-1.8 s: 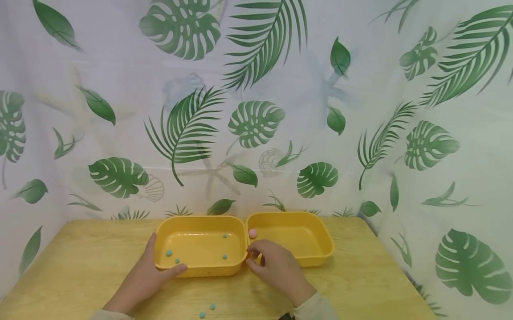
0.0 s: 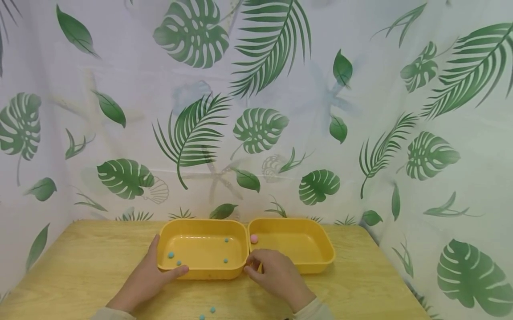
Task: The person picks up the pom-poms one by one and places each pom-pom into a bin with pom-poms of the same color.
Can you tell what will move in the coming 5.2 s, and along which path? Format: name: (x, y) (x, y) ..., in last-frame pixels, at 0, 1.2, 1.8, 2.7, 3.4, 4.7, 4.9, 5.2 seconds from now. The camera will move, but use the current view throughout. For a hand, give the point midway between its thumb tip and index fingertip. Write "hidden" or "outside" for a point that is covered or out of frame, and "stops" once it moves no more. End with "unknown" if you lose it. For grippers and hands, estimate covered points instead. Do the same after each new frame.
small turquoise pom-pom: (212, 309) (212, 309) (212, 309) (216, 313) (216, 315) (232, 274) (235, 267) (242, 260)
right hand: (254, 261) (253, 263) (228, 289) (227, 304) (227, 306) (239, 268) (246, 258) (253, 252)

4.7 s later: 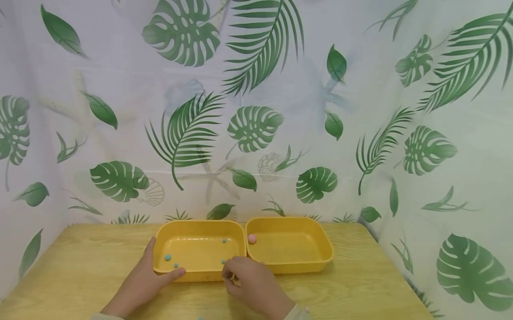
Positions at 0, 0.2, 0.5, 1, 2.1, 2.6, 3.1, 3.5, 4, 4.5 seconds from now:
small turquoise pom-pom: (229, 275) (231, 268) (239, 261) hidden hidden hidden hidden hidden hidden (231, 242)
right hand: (236, 269) (242, 258) (250, 252) (255, 247) (256, 244) (257, 237) (252, 227) (245, 224) stops

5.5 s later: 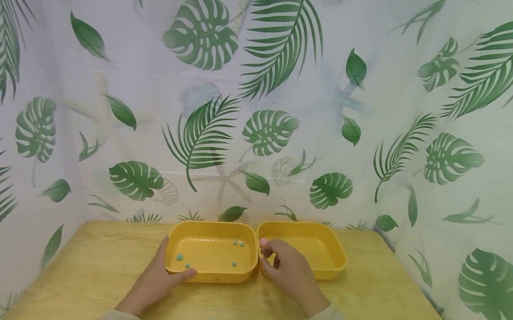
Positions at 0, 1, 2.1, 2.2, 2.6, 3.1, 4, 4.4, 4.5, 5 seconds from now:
right hand: (270, 249) (272, 252) (269, 258) (269, 260) (263, 266) (240, 289) (222, 313) stops

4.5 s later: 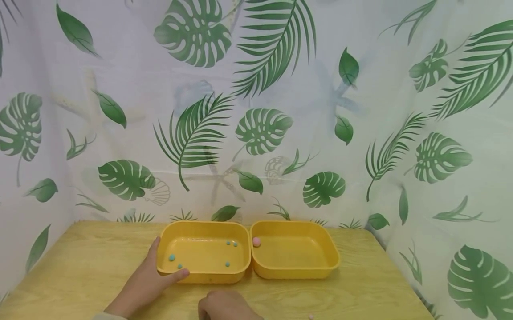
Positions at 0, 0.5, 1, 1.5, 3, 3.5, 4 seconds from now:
right hand: (217, 313) (216, 311) (224, 289) (235, 261) (251, 235) (246, 229) (250, 228)

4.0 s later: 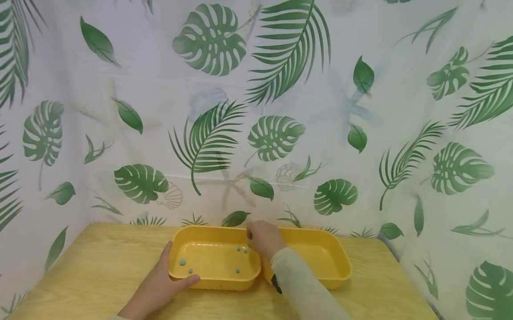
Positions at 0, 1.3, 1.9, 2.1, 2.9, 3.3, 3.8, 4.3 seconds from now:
yellow plastic bin: (215, 258) (215, 258) (215, 258) (215, 257) (210, 256) (190, 253) (167, 251) (165, 252)
left hand: (197, 250) (197, 249) (197, 249) (197, 249) (192, 248) (173, 246) (151, 245) (148, 235)
right hand: (260, 233) (295, 251) (301, 255) (303, 255) (306, 253) (307, 253) (304, 266) (302, 269)

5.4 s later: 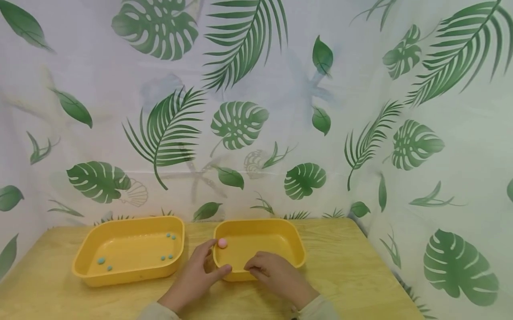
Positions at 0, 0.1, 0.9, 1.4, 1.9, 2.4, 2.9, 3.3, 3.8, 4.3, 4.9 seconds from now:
small pink pom-pom: hidden hidden hidden hidden hidden hidden (282, 255) (286, 246) (287, 246) (287, 240) (275, 231)
right hand: (256, 262) (257, 261) (299, 292) (302, 292) (302, 286) (288, 280) (287, 248) (292, 240) (293, 239) (291, 233) (281, 226)

